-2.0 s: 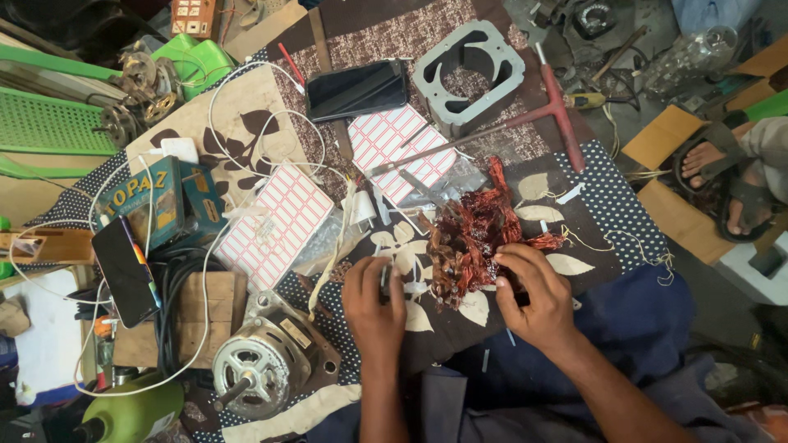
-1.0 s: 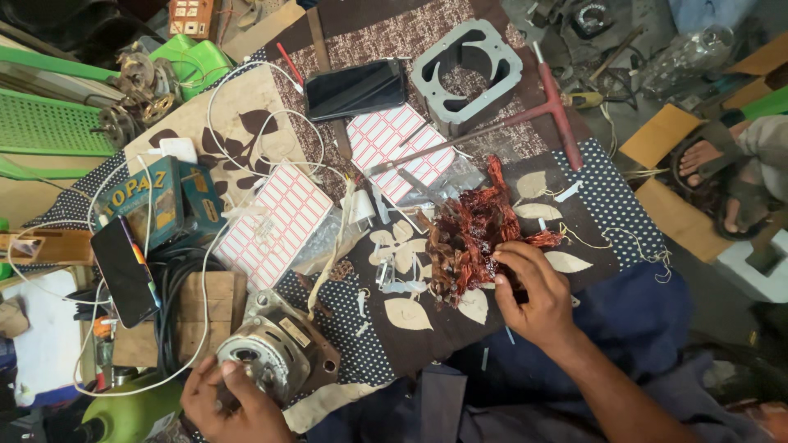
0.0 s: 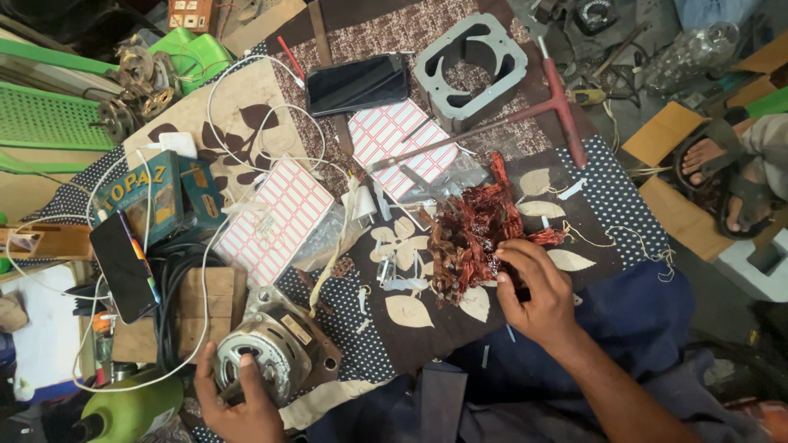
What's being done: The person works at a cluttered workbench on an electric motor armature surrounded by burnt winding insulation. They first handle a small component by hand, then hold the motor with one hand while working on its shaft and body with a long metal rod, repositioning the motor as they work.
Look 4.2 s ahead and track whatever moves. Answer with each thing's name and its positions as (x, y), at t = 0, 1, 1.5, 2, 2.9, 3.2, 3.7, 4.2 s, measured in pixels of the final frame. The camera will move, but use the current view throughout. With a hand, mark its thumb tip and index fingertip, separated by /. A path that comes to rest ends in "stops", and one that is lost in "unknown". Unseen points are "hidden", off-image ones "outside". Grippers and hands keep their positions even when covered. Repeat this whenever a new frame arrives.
silver electric motor: (268, 351) (288, 341) (349, 315) (386, 293) stops
left hand: (246, 359)/(213, 344) (272, 351)/(246, 336) (327, 325)/(308, 303) (373, 299)/(349, 279) (369, 335)/(337, 291) (325, 321)/(315, 292) (336, 310)/(332, 293) (335, 310)/(333, 294)
right hand: (501, 270)/(502, 250) (500, 272)/(500, 251) (500, 274)/(500, 254) (497, 275)/(499, 254) (498, 274)/(500, 252) (499, 273)/(503, 252) (503, 287)/(503, 284) (478, 305)/(455, 296)

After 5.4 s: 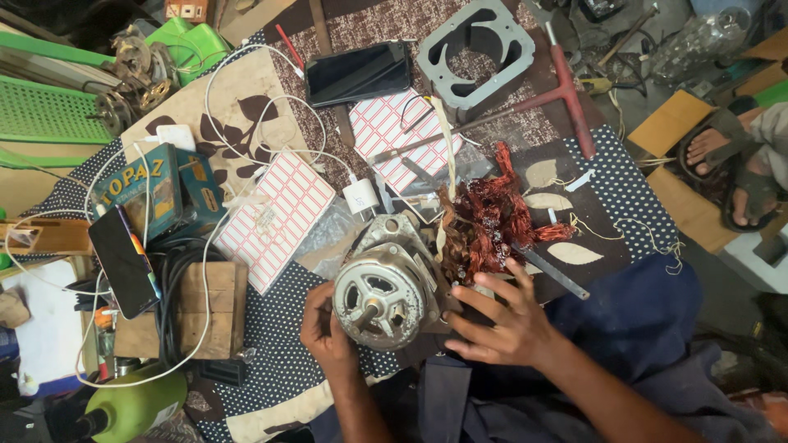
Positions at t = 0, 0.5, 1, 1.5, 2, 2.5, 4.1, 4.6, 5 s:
left hand: (338, 305)/(336, 288) (341, 308)/(339, 292) (339, 316)/(344, 306) (336, 314)/(341, 303) (335, 306)/(333, 296) stops
right hand: (450, 340)/(455, 319) (449, 335)/(455, 319) (467, 314)/(458, 308) (463, 315)/(452, 304) (461, 312)/(448, 294) stops

